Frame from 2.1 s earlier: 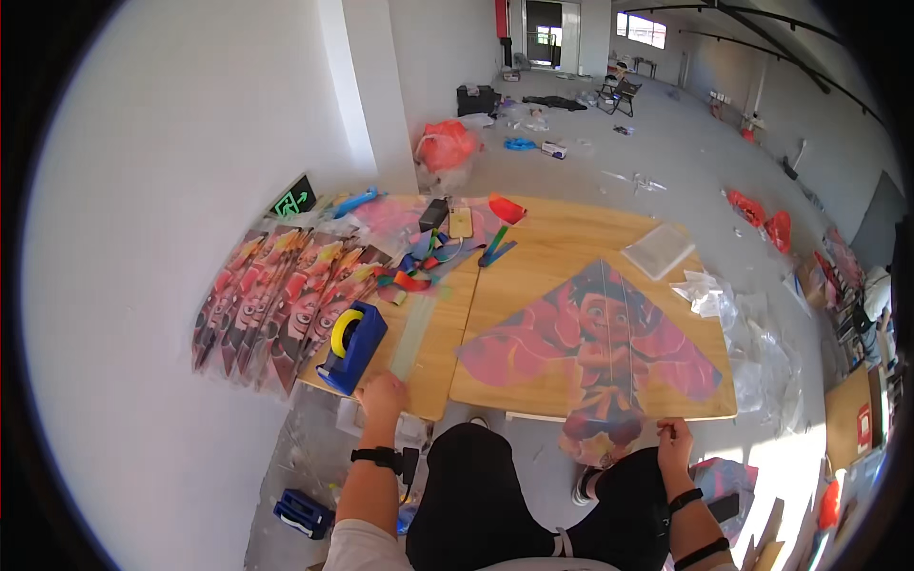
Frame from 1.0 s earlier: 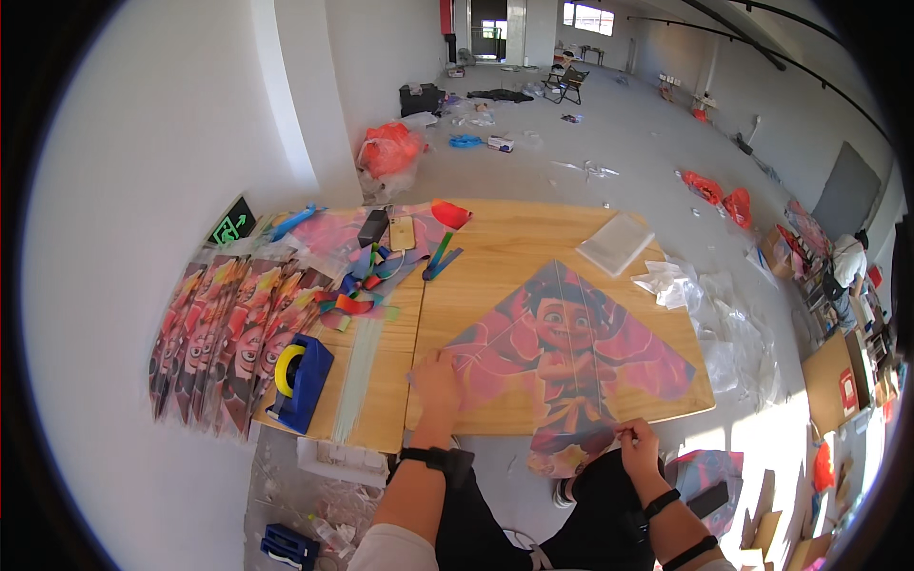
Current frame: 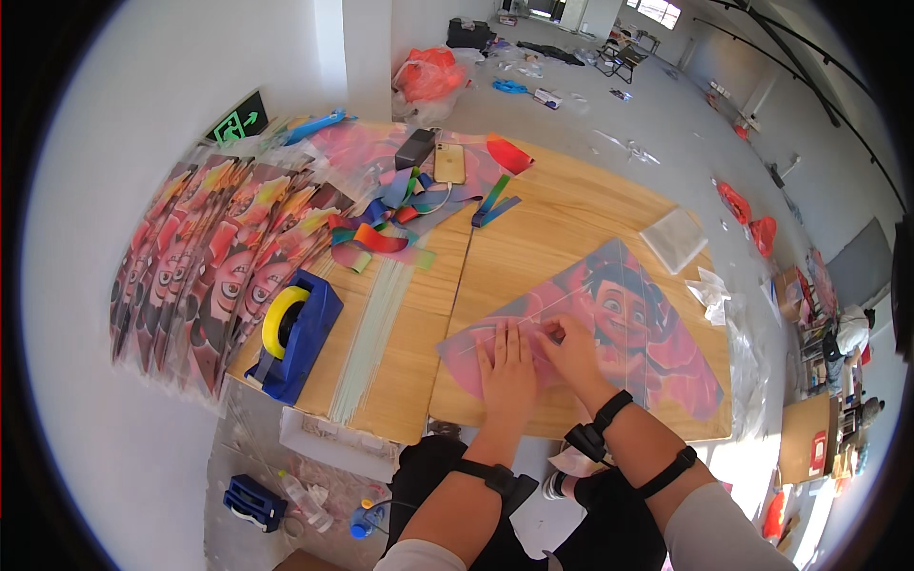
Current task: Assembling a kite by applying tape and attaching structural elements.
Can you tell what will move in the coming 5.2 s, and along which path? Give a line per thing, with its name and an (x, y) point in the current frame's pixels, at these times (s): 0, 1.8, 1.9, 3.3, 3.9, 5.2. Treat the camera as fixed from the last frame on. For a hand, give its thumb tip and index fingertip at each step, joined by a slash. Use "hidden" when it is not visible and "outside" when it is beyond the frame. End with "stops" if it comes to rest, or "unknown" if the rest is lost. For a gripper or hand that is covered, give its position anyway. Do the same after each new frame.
thin white kite rod: (526, 321) (519, 307) (520, 307) (520, 305) (516, 305) (525, 295)
right hand: (539, 334)/(546, 323) (557, 297)/(561, 298) stops

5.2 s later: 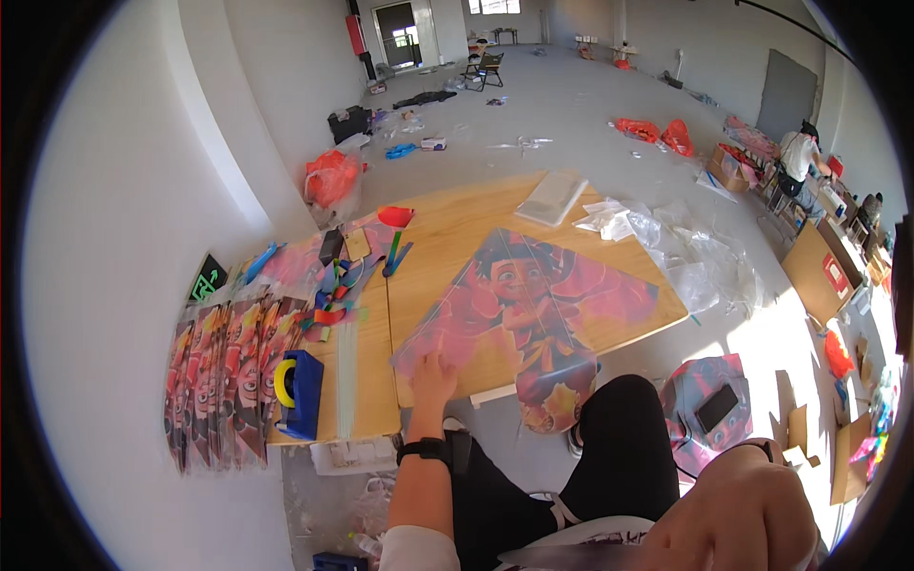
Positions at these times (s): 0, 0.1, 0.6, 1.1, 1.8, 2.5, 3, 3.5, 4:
long strip of clear tape: hidden hidden hidden (277, 402) (271, 460) (285, 514) (287, 520) (308, 517) (317, 517)
left hand: (444, 369)/(433, 352) (432, 375)/(422, 361) (284, 421)/(267, 417) (281, 406)/(273, 401) (251, 473)/(266, 487) outside outside outside outside

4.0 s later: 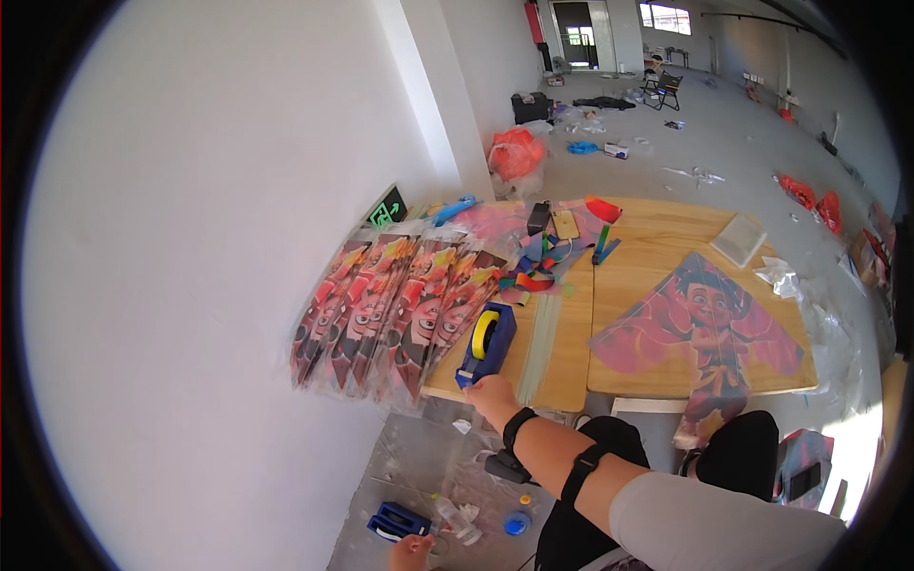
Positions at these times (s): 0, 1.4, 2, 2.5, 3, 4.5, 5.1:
long strip of clear tape: (444, 468) (814, 396) (798, 362) (717, 292) (655, 300) (637, 316) (637, 314)
left hand: (425, 540)/(425, 540) (696, 460)/(695, 455) (687, 398)/(686, 386) (621, 341)/(619, 339) (591, 346)/(578, 325) (589, 358)/(573, 335) (588, 359)/(573, 337)
right hand: (467, 388)/(472, 398) (880, 363)/(881, 349) (869, 336)/(869, 335) (789, 247)/(789, 246) (713, 255)/(714, 250) (682, 276)/(687, 268) (683, 271)/(687, 265)

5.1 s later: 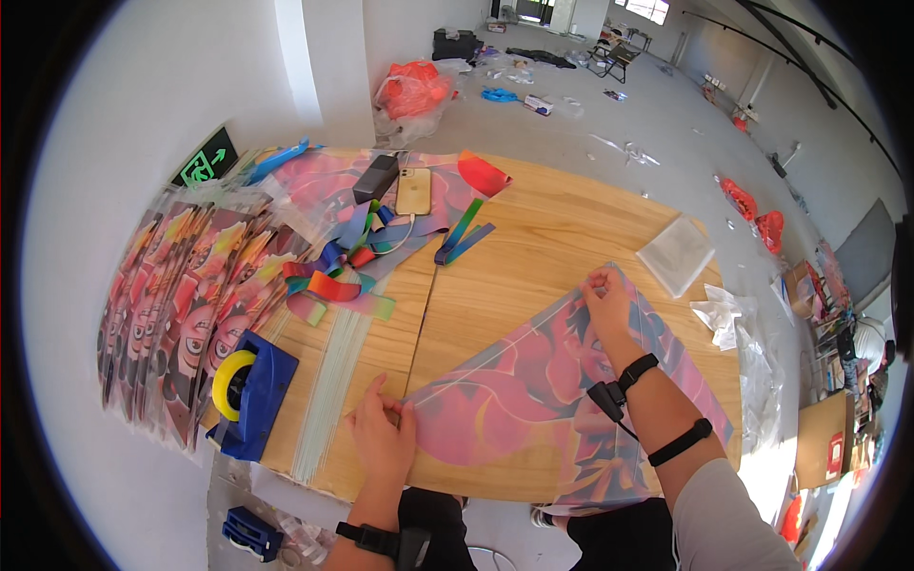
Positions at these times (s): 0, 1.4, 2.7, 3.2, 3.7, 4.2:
long strip of clear tape: (496, 350) (495, 353) (499, 348) (502, 346) (471, 367) (502, 348)
left hand: (407, 412)/(385, 379) (410, 411)/(390, 380) (393, 425)/(406, 411) (401, 439)/(414, 414) (407, 443)/(413, 417) (413, 443)/(421, 416)
right hand: (583, 286)/(592, 277) (578, 294)/(587, 291) (572, 297)/(580, 293) (576, 294)/(583, 291) (500, 350)/(495, 338) (461, 407)/(443, 398)

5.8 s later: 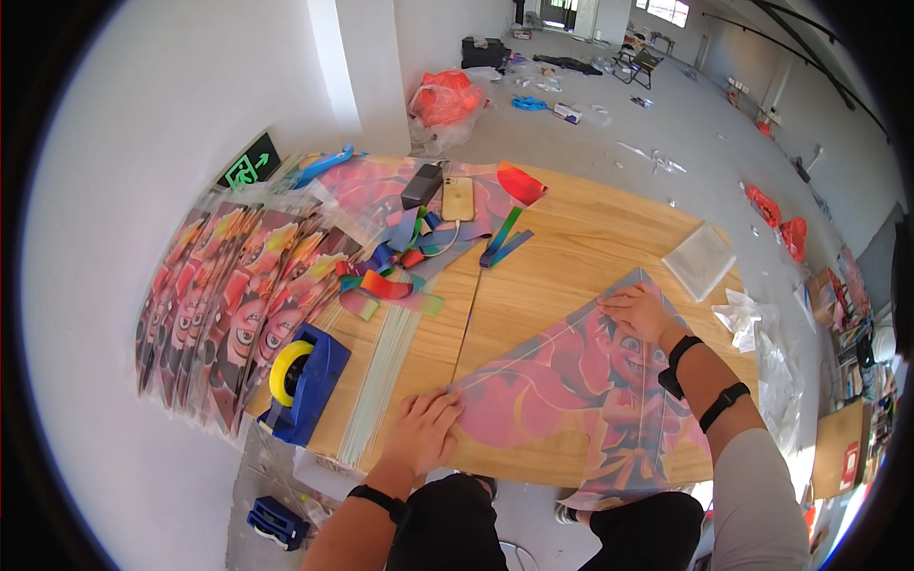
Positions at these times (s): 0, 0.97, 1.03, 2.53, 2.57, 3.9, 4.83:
short piece of clear tape: hidden hidden hidden hidden hidden (277, 392) (296, 443)
left hand: (448, 434)/(459, 409) (444, 433)/(455, 410) (444, 434)/(454, 411) (275, 374)/(268, 359) (276, 370)/(271, 358) (282, 407)/(282, 405) (299, 461)/(301, 450)
right hand: (617, 320)/(603, 313) (616, 306)/(613, 285) (616, 305)/(614, 283) (653, 549)/(647, 547) (653, 549)/(648, 547) (649, 557)/(642, 556) (650, 562)/(644, 561)

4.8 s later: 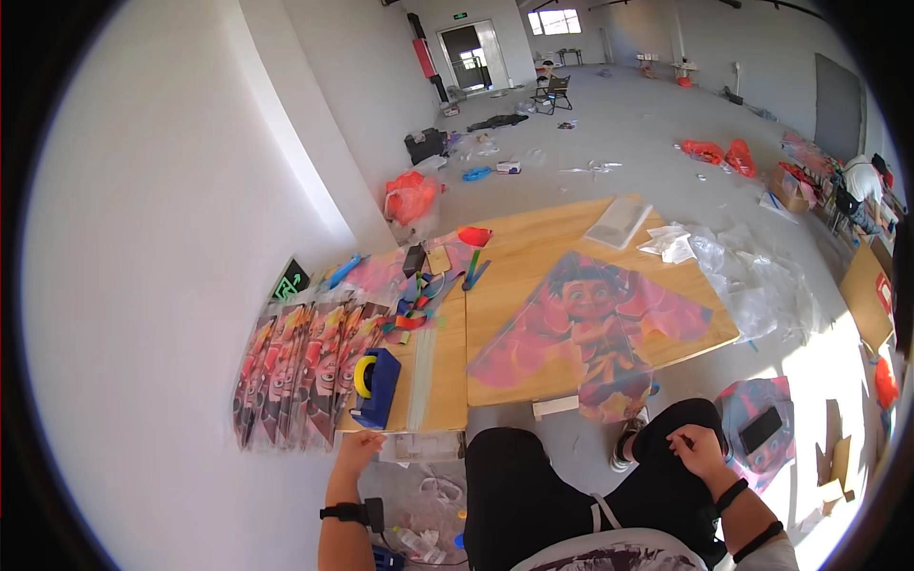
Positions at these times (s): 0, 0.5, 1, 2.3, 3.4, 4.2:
short piece of clear tape: (377, 435) (553, 448) (565, 440) (574, 455) (569, 397) (537, 307)
left hand: (381, 447)/(382, 442) (546, 458)/(549, 443) (568, 463)/(557, 430) (572, 454)/(568, 449) (555, 399)/(548, 398) (527, 304)/(522, 305)
right hand: (675, 438)/(670, 440) (564, 445)/(561, 432) (584, 442)/(584, 437) (579, 467)/(574, 455) (578, 416)/(578, 410) (544, 307)/(554, 302)

